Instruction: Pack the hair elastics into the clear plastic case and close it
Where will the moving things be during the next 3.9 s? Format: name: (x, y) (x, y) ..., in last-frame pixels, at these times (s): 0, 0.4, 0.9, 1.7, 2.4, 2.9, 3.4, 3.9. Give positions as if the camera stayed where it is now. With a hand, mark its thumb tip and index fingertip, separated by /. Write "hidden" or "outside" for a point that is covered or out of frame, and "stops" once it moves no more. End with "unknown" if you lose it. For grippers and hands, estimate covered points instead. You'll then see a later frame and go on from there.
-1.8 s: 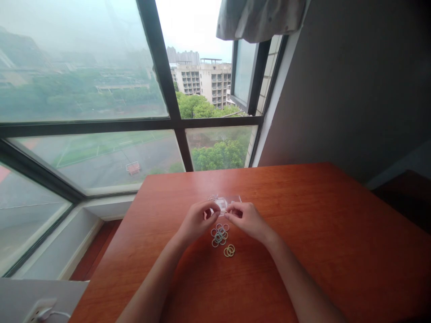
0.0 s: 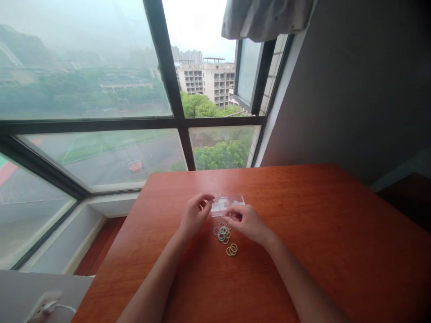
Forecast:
pink hair elastic: hidden (229, 226) (229, 226) (229, 226) (231, 213) (227, 211) hidden hidden
left hand: (212, 202)/(214, 200) (222, 210)/(226, 210) (211, 200)/(211, 201) (210, 201)/(211, 200) (216, 204)/(217, 204) (224, 211)/(226, 214) (215, 207)/(217, 209) (207, 206)/(210, 208)
right hand: (227, 220)/(225, 220) (228, 213)/(227, 213) (233, 209)/(233, 210) (231, 226)/(231, 226) (231, 213)/(231, 214) (230, 211)/(230, 212) (230, 211)/(230, 211) (224, 224)/(224, 225)

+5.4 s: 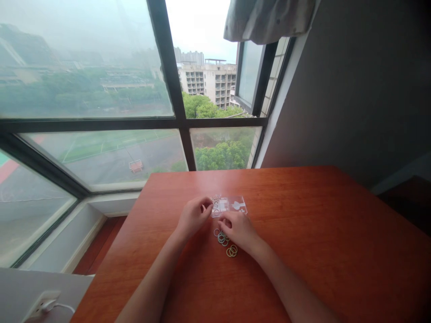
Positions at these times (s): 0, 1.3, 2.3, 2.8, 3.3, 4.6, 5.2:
pink hair elastic: (220, 222) (225, 214) hidden hidden hidden hidden hidden
pink hair elastic: (217, 232) (225, 214) hidden hidden hidden hidden hidden
yellow hair elastic: (234, 249) (234, 249) (235, 249) (230, 221) (230, 213) hidden hidden
left hand: (211, 207)/(213, 209) (222, 214)/(223, 217) (213, 206)/(215, 206) (217, 207)/(219, 208) (225, 214)/(228, 216) (214, 205)/(217, 203) (213, 206)/(218, 205)
right hand: (221, 223)/(221, 225) (229, 212)/(229, 213) (239, 249)/(237, 248) (235, 221)/(234, 222) (234, 213)/(234, 213) (236, 249)/(238, 245) (236, 254)/(235, 250)

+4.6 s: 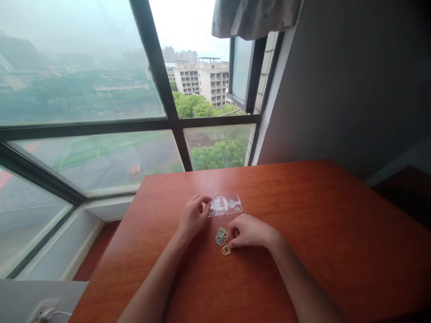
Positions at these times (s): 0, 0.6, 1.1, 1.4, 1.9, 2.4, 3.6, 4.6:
yellow hair elastic: (228, 249) (228, 249) (224, 218) (225, 211) (224, 211) hidden hidden hidden
left hand: (209, 205)/(212, 203) (208, 206)/(212, 204) (212, 206)/(214, 206) (221, 213)/(222, 214) (218, 211)/(220, 214) (212, 203)/(214, 202) (210, 207)/(213, 207) (211, 207)/(214, 209)
right hand: (232, 248)/(234, 244) (232, 253)/(230, 248) (229, 219)/(228, 220) (230, 209)/(230, 210) (230, 210)/(229, 211) (230, 215)/(229, 216) (232, 252)/(230, 251) (233, 251)/(234, 249)

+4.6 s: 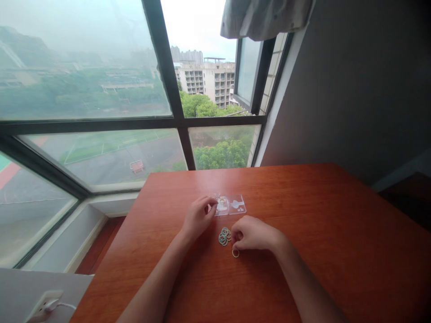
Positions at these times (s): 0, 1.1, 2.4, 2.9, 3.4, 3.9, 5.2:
yellow hair elastic: (236, 252) (229, 210) hidden hidden hidden hidden hidden
yellow hair elastic: (228, 236) (228, 236) (228, 236) (229, 229) (230, 212) (227, 210) hidden
left hand: (215, 207)/(218, 208) (228, 211)/(228, 214) (213, 203)/(216, 202) (214, 204)/(217, 203) (228, 213)/(228, 215) (222, 208)/(224, 211) (217, 204)/(219, 203)
right hand: (237, 252)/(237, 249) (230, 209)/(230, 210) (234, 234)/(231, 233) (234, 229)/(233, 232) (233, 214)/(234, 216) (233, 213)/(233, 215) (232, 238)/(233, 236)

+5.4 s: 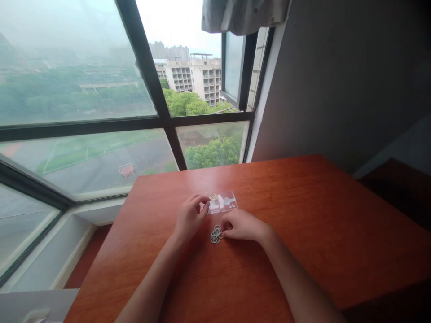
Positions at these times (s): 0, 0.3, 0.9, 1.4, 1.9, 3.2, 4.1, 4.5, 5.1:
yellow hair elastic: (222, 236) (223, 234) (220, 209) (220, 210) (220, 209) hidden hidden hidden hidden
pale blue hair elastic: hidden hidden hidden hidden hidden (217, 230) (217, 230) (218, 230) (219, 210)
left hand: (208, 204)/(210, 204) (209, 206)/(211, 205) (216, 209)/(217, 212) (217, 210)/(218, 212) (217, 210)/(218, 213) (208, 198)/(209, 198) (202, 200)/(204, 201) (202, 201)/(204, 201) (216, 212)/(218, 214)
right hand: (224, 235)/(227, 235) (226, 233)/(227, 233) (224, 208)/(224, 209) (224, 208)/(224, 208) (224, 207)/(224, 209) (224, 211)/(224, 213) (222, 231)/(219, 229) (223, 231)/(221, 231) (223, 208)/(222, 209)

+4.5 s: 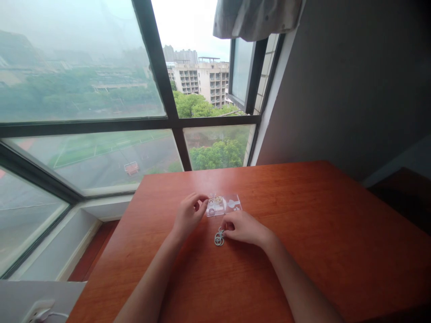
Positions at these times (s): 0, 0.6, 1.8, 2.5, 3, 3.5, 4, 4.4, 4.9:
pale blue hair elastic: (222, 232) (224, 212) hidden hidden hidden hidden hidden hidden hidden
pale blue hair elastic: hidden (222, 230) (222, 230) (223, 233) (226, 212) hidden hidden hidden hidden
pale blue hair elastic: hidden (223, 235) (223, 235) (223, 235) (223, 235) (223, 235) (225, 235) (227, 237) (225, 218)
left hand: (207, 202)/(209, 202) (221, 213)/(223, 216) (210, 205)/(212, 207) (208, 205)/(209, 206) (221, 213)/(223, 215) (212, 208)/(214, 209) (208, 204)/(210, 206) (206, 202)/(208, 203) (210, 205)/(211, 206)
right hand: (226, 233)/(224, 233) (228, 210)/(227, 211) (227, 225)/(226, 226) (228, 233)/(226, 234) (229, 211)/(229, 212) (229, 215)/(228, 217) (228, 232)/(228, 231) (228, 238)/(228, 234) (227, 219)/(229, 221)

